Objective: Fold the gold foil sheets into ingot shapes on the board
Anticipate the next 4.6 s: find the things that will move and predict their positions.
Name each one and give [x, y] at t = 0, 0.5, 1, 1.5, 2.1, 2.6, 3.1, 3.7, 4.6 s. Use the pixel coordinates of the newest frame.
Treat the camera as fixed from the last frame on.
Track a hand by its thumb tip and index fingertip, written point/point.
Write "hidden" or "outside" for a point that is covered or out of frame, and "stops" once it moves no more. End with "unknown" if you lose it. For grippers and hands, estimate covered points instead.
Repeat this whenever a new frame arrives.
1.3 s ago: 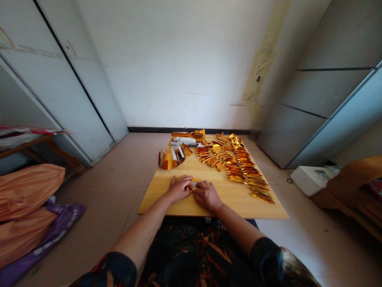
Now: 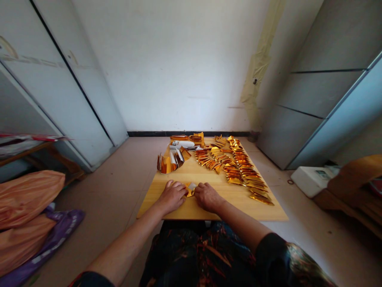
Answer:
gold foil sheet: [191, 190] [190, 194] [195, 210] [195, 211] [196, 206] [197, 205] [198, 206] [197, 205] [196, 201]
left hand: [185, 198]/[189, 195] [185, 205]/[188, 201] [189, 217]/[191, 215] [189, 216]/[190, 218] [190, 204]/[194, 201] [192, 205]/[195, 199] [192, 210]/[196, 207] [194, 209]/[194, 209] [191, 203]/[190, 209]
right hand: [197, 198]/[197, 198] [190, 212]/[193, 200] [199, 218]/[201, 218] [201, 217]/[200, 217] [203, 205]/[205, 209] [204, 205]/[206, 207] [202, 209]/[202, 210] [202, 210]/[203, 211] [200, 202]/[203, 204]

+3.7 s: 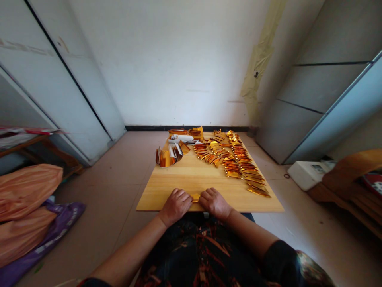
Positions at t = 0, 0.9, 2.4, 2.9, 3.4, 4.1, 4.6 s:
gold foil sheet: [195, 198] [194, 194] [196, 188] [196, 188] [197, 188] [199, 186] [198, 182]
left hand: [192, 202]/[192, 202] [189, 196]/[188, 201] [188, 202]/[195, 191] [186, 204]/[195, 195] [189, 201]/[195, 197] [198, 188]/[197, 186] [194, 184]/[194, 189]
right hand: [200, 202]/[201, 203] [198, 195]/[201, 197] [208, 193]/[201, 190] [208, 195]/[206, 194] [209, 189]/[206, 188] [201, 187]/[201, 185] [198, 183]/[199, 183]

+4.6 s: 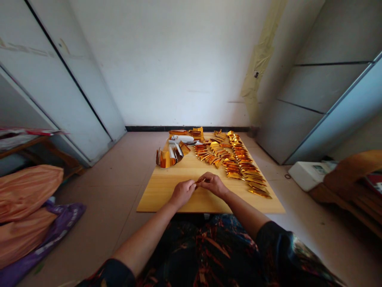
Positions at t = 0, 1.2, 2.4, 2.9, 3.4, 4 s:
left hand: [194, 185]/[194, 190] [196, 181]/[195, 186] [197, 185]/[200, 181] [199, 185]/[202, 185] [200, 185]/[201, 186] [200, 193]/[201, 192]

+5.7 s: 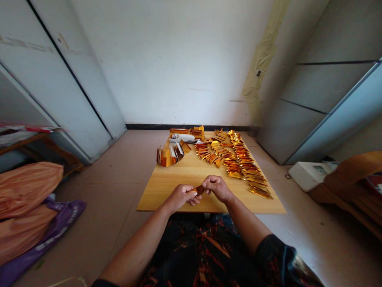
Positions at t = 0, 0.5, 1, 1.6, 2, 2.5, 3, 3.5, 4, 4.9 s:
gold foil sheet: [199, 190] [199, 187] [200, 185] [200, 181] stops
left hand: [200, 193]/[199, 196] [198, 193]/[201, 192] [198, 189]/[202, 186] [196, 187]/[199, 179] [196, 187]/[201, 179] [199, 186]/[201, 178] [198, 184]/[201, 178] [196, 185]/[200, 178] [197, 185]/[200, 178] [199, 186]/[199, 181]

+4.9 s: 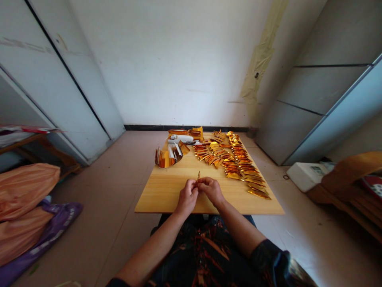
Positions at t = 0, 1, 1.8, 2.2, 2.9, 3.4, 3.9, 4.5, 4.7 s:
right hand: [198, 184]/[197, 184] [197, 184]/[198, 185] [199, 185]/[197, 181] [201, 184]/[201, 179] [203, 184]/[204, 178] [201, 185]/[201, 180] stops

